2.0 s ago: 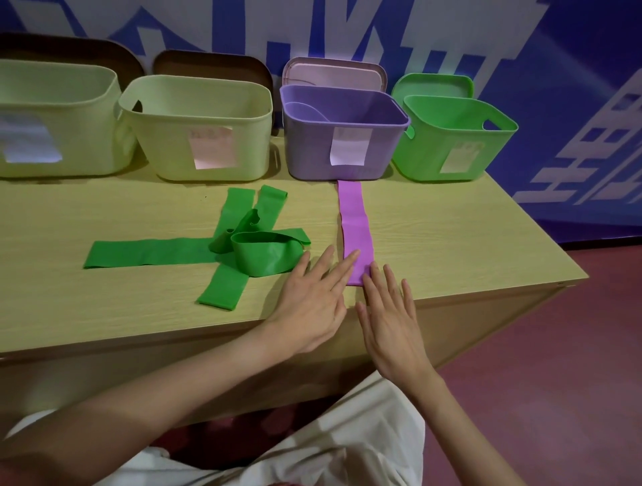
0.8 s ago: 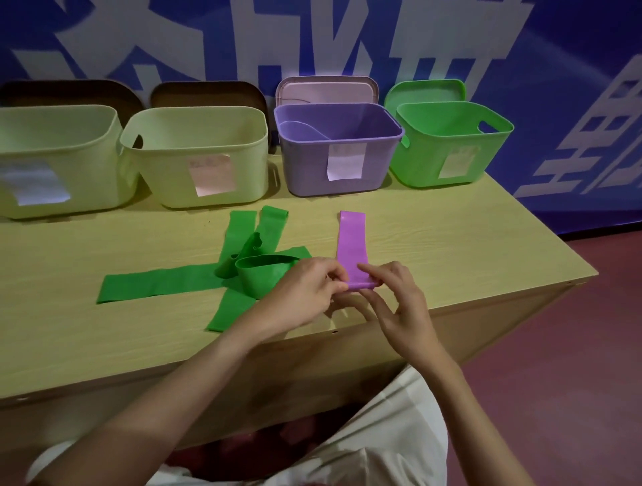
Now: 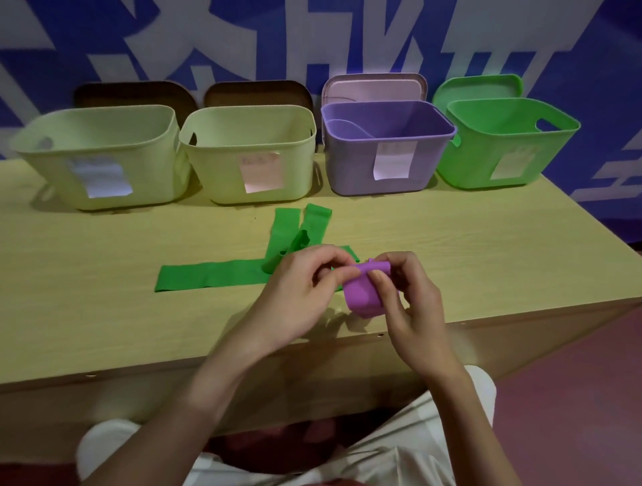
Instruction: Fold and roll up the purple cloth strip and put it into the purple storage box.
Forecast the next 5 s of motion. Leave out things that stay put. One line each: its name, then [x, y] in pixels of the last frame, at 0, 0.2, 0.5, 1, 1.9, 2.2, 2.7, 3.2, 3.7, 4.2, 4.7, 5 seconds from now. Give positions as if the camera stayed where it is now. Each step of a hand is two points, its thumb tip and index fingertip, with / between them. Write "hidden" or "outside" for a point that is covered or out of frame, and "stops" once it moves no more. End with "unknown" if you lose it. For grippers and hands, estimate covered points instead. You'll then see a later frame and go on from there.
purple cloth strip: [365, 288] [364, 280] [362, 281] [355, 289] [358, 302] [352, 298] [358, 301] [363, 306] [367, 309] [361, 279] [370, 277] [369, 285]
left hand: [356, 265]/[360, 270] [352, 259]/[364, 261] [347, 257]/[360, 251] [342, 253]/[341, 278] [342, 262]/[342, 287] [331, 258]/[340, 296] [339, 246]/[342, 285] [341, 258]/[344, 287] [348, 261]/[346, 292] [337, 222]/[336, 269] [344, 227]/[339, 280] [349, 234]/[350, 275]
right hand: [371, 272]/[369, 266] [366, 266]/[369, 259] [364, 259]/[366, 241] [361, 261]/[368, 261] [366, 268]/[369, 276] [370, 265]/[362, 263] [368, 265]/[372, 263] [364, 266]/[377, 254] [374, 268]/[380, 269] [364, 256]/[364, 279] [364, 250]/[378, 221] [364, 255]/[377, 242]

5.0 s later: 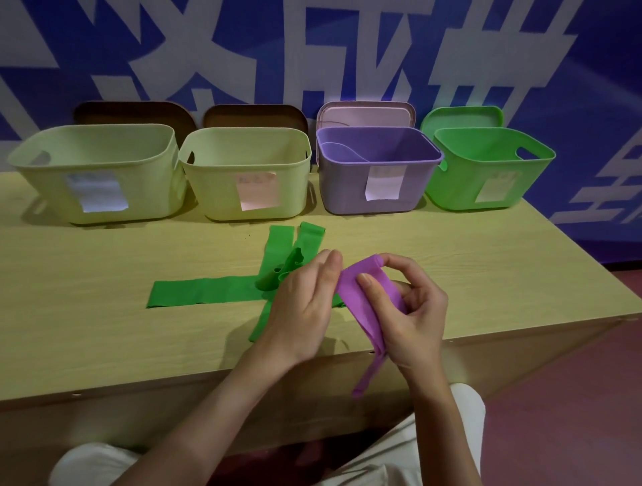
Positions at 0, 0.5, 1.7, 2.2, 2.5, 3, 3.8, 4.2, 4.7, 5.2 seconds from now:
left hand: [343, 254]/[344, 293] [332, 250]/[331, 289] [326, 260]/[328, 298] [337, 258]/[333, 298] [343, 274]/[339, 302] [329, 266]/[324, 305] [332, 265]/[330, 310] [342, 268]/[329, 320] [336, 269]/[337, 307] [329, 269]/[336, 312]
right hand: [357, 274]/[370, 262] [357, 276]/[364, 306] [353, 281]/[349, 280] [354, 280]/[358, 268] [356, 280]/[359, 273] [358, 283]/[356, 249] [358, 285]/[349, 267] [359, 290]/[353, 281] [362, 281]/[350, 280] [350, 288]/[359, 280]

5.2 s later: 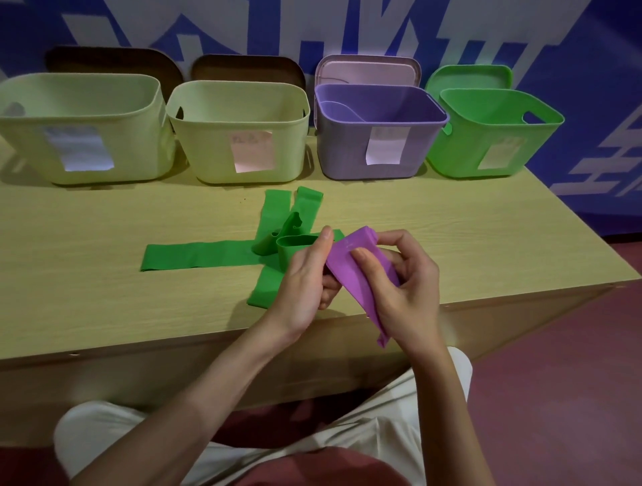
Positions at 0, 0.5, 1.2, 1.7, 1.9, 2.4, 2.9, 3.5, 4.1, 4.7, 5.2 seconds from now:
purple cloth strip: [353, 271] [352, 270] [351, 269] [350, 265] [354, 270] [356, 268] [361, 273] [363, 254] [365, 256] [362, 246] [364, 239]
left hand: [331, 230]/[337, 273] [329, 225]/[336, 272] [326, 234]/[343, 275] [320, 226]/[331, 269] [332, 229]/[333, 274] [334, 226]/[334, 277] [339, 236]/[340, 283] [334, 228]/[342, 269] [342, 228]/[344, 275] [346, 229]/[345, 265] [352, 215]/[344, 267]
right hand: [353, 249]/[362, 241] [367, 243]/[356, 239] [351, 246]/[358, 252] [351, 253]/[354, 217] [357, 253]/[356, 231] [356, 252]/[351, 240] [361, 262]/[359, 239] [368, 250]/[368, 226] [365, 252]/[370, 228] [365, 253]/[366, 234] [370, 244]/[363, 223]

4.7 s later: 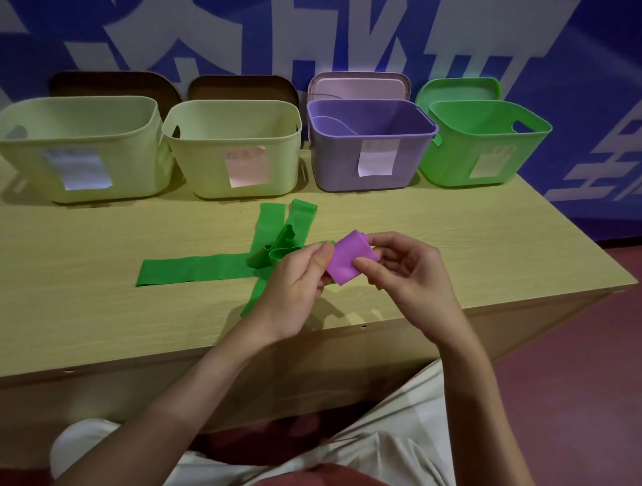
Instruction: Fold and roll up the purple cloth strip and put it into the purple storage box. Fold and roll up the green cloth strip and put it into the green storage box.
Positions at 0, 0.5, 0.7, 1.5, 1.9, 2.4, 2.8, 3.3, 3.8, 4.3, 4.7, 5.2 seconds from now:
purple cloth strip: [349, 257] [351, 250] [357, 248] [350, 230] [364, 130] [368, 124] [355, 152] [354, 162] [357, 149] hidden hidden hidden
green cloth strip: [281, 255] [281, 255] [281, 255] [281, 255] [281, 255] [281, 255] [281, 255] [281, 255] [281, 255] [281, 255] [281, 255] [316, 245]
left hand: [334, 240]/[334, 276] [339, 227]/[334, 278] [332, 228]/[343, 264] [340, 233]/[347, 242] [360, 141]/[359, 145] [364, 134]/[362, 130] [351, 154]/[352, 155] [350, 164]/[349, 162] [364, 113]/[354, 118] [329, 144]/[332, 146] [283, 227]/[290, 225] [306, 250]/[302, 226]
right hand: [353, 264]/[354, 245] [358, 255]/[352, 234] [363, 253]/[357, 236] [355, 239]/[345, 214] [401, 128]/[399, 122] [397, 107]/[403, 100] [390, 115]/[400, 106] [391, 113]/[399, 107] [389, 93]/[397, 83] [358, 178]/[360, 157] [336, 255]/[322, 239] [346, 222]/[339, 223]

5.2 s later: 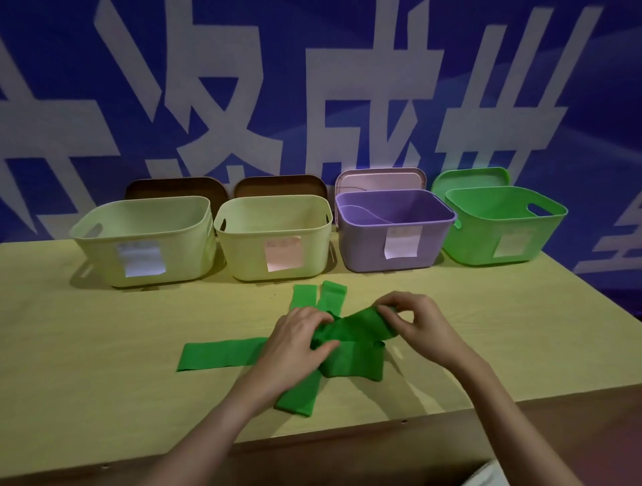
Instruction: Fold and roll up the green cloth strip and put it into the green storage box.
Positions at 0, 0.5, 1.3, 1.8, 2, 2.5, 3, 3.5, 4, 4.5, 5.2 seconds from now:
green cloth strip: [357, 339] [377, 325] [389, 314] [393, 320] [387, 328] [385, 340] [388, 342] [386, 342] [386, 343] [386, 340] [386, 337]
left hand: [341, 336]/[336, 312] [336, 337]/[344, 330] [366, 377]/[366, 363] [393, 378]/[395, 368] [395, 385]/[398, 377] [386, 394]/[389, 386] [388, 400]/[389, 389] [381, 405]/[380, 400] [370, 416]/[373, 402] [374, 416]/[374, 379] [382, 412]/[376, 362]
right hand: [379, 307]/[371, 308] [402, 257]/[391, 260] [414, 249]/[404, 243] [397, 266]/[408, 249] [385, 275]/[400, 262] [411, 341]/[406, 336] [402, 405]/[398, 398] [406, 406]/[401, 402] [405, 428]/[398, 400] [397, 420]/[400, 378] [405, 421]/[397, 384]

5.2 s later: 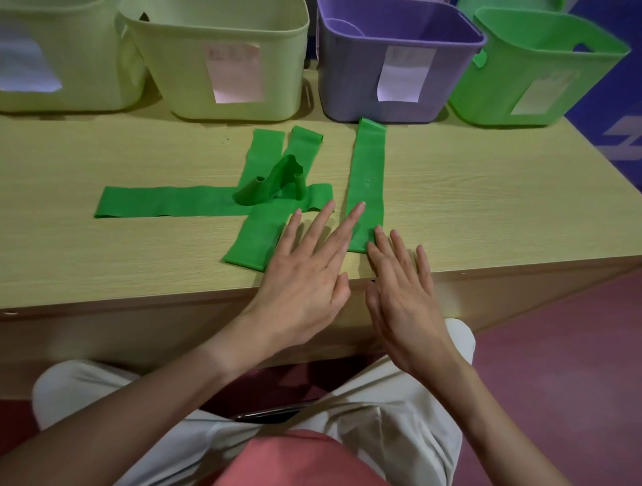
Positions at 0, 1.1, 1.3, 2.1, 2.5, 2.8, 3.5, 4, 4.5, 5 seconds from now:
green cloth strip: [366, 185] [368, 178] [367, 179] [364, 204] [356, 239] [347, 238] [345, 262] [356, 264] [362, 263] [373, 272]
left hand: [349, 271]/[349, 219] [341, 225]/[343, 212] [351, 239]/[347, 227] [347, 238]/[351, 242] [342, 240]/[341, 230] [339, 235]/[341, 227] [322, 214]/[335, 209] [340, 217]/[360, 209] [334, 232]/[345, 215] [348, 216]/[362, 233]
right hand: [374, 280]/[370, 245] [366, 251]/[372, 212] [367, 250]/[371, 212] [369, 242]/[371, 231] [365, 230]/[367, 221] [360, 222]/[363, 215] [365, 217]/[356, 183] [346, 216]/[367, 207] [358, 218]/[367, 213] [367, 224]/[386, 226]

